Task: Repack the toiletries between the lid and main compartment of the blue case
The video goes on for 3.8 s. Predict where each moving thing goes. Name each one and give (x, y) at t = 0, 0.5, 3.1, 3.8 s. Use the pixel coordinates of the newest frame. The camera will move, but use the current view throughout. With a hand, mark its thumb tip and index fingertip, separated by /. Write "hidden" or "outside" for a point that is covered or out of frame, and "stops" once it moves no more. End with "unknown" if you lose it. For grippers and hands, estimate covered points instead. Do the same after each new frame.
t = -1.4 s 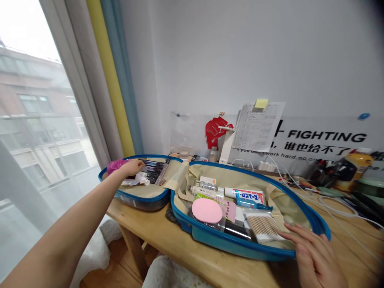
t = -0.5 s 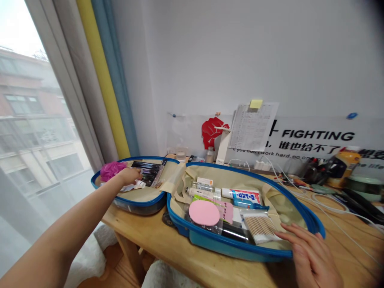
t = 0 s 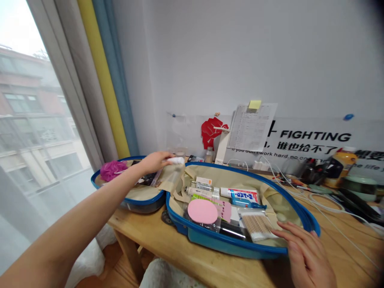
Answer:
small white bottle: (176, 161) (202, 185) stops
small white bottle: (136, 176) (136, 176) (179, 157) (202, 181)
left hand: (170, 163)/(172, 159) (200, 186)/(199, 181) (178, 161)/(181, 155) (200, 183)/(200, 179)

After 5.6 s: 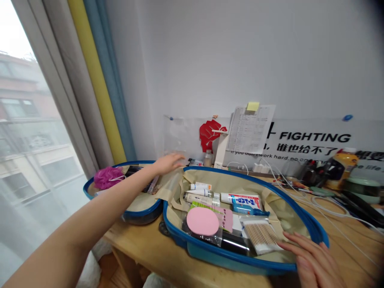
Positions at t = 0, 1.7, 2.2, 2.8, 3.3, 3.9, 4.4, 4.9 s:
tiny cosmetic item: hidden hidden hidden (212, 169) (232, 199) (230, 199) hidden hidden
left hand: (180, 164)/(183, 159) (158, 189)/(153, 190) (162, 194)/(159, 192) (214, 174)/(214, 170) (234, 203)/(235, 200) (233, 203)/(229, 200) (223, 209)/(223, 205) (220, 208)/(224, 206)

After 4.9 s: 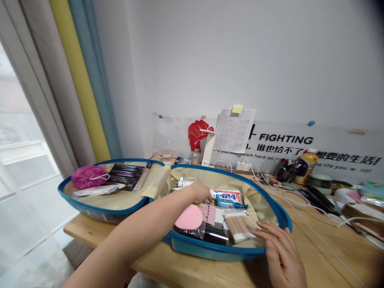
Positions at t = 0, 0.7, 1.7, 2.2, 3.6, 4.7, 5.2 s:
left hand: (205, 203)/(209, 201) (213, 182)/(214, 187) (213, 200)/(215, 198) (211, 204)/(212, 204) (216, 196)/(219, 195) (213, 181)/(216, 181) (128, 179)/(131, 174)

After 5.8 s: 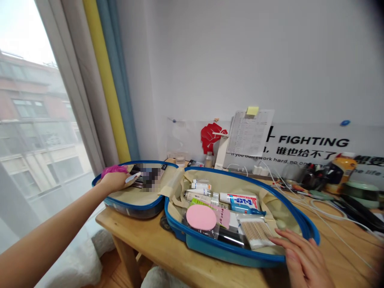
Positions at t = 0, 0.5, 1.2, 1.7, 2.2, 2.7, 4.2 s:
flat white tissue packet: (132, 178) (204, 175) (224, 200) stops
magenta bath pouf: (114, 171) (114, 171) (114, 171) (114, 171) (120, 174) (122, 171) (262, 202)
left hand: (131, 182)/(130, 181) (196, 179)/(206, 171) (208, 205)/(228, 201) (164, 166)/(166, 155) (122, 180)/(118, 168) (118, 168)/(116, 167) (239, 191)/(243, 179)
right hand: (286, 252)/(272, 242) (286, 251)/(271, 241) (285, 251)/(271, 240) (287, 251)/(272, 242) (287, 252)/(272, 241) (287, 251)/(272, 241) (286, 262)/(278, 239)

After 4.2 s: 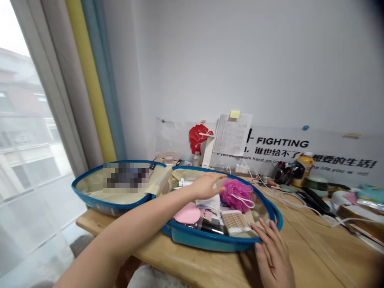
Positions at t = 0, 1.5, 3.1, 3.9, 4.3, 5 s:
blue suitcase: (183, 208) (183, 208) (183, 208) (174, 204) (170, 199) (176, 196)
magenta bath pouf: (238, 194) (228, 174) stops
dark toothbrush multipack: (128, 177) (135, 170) (188, 197) (185, 191) stops
left hand: (221, 186)/(224, 175) (125, 177)/(120, 174) (171, 193)/(188, 186) (117, 212)/(121, 204) (134, 222)/(139, 213) (123, 215)/(133, 204)
right hand: (256, 243)/(250, 225) (256, 243)/(251, 226) (255, 243)/(250, 226) (227, 236)/(224, 227) (247, 216)/(246, 211) (228, 196)/(227, 187)

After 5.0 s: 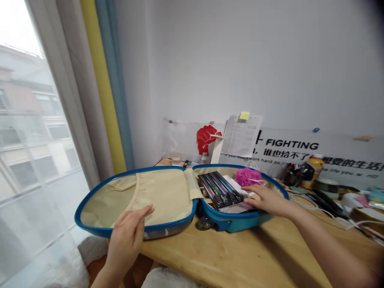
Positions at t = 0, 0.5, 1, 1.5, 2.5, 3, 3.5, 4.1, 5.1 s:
flat white tissue packet: (235, 186) (235, 186) (235, 186) (235, 186) (225, 182) (222, 180) (223, 177) (119, 201) (115, 214)
dark toothbrush multipack: (221, 191) (215, 188) (178, 188) (143, 189) (138, 187) stops
left hand: (145, 218)/(152, 207) (117, 219)/(130, 206) (128, 231)/(129, 216) (127, 232)/(128, 216) (127, 232)/(126, 215) (126, 233)/(126, 215) (127, 232)/(128, 215) (127, 236)/(119, 219) (127, 234)/(122, 217)
right hand: (244, 199)/(241, 190) (226, 183)/(226, 184) unknown

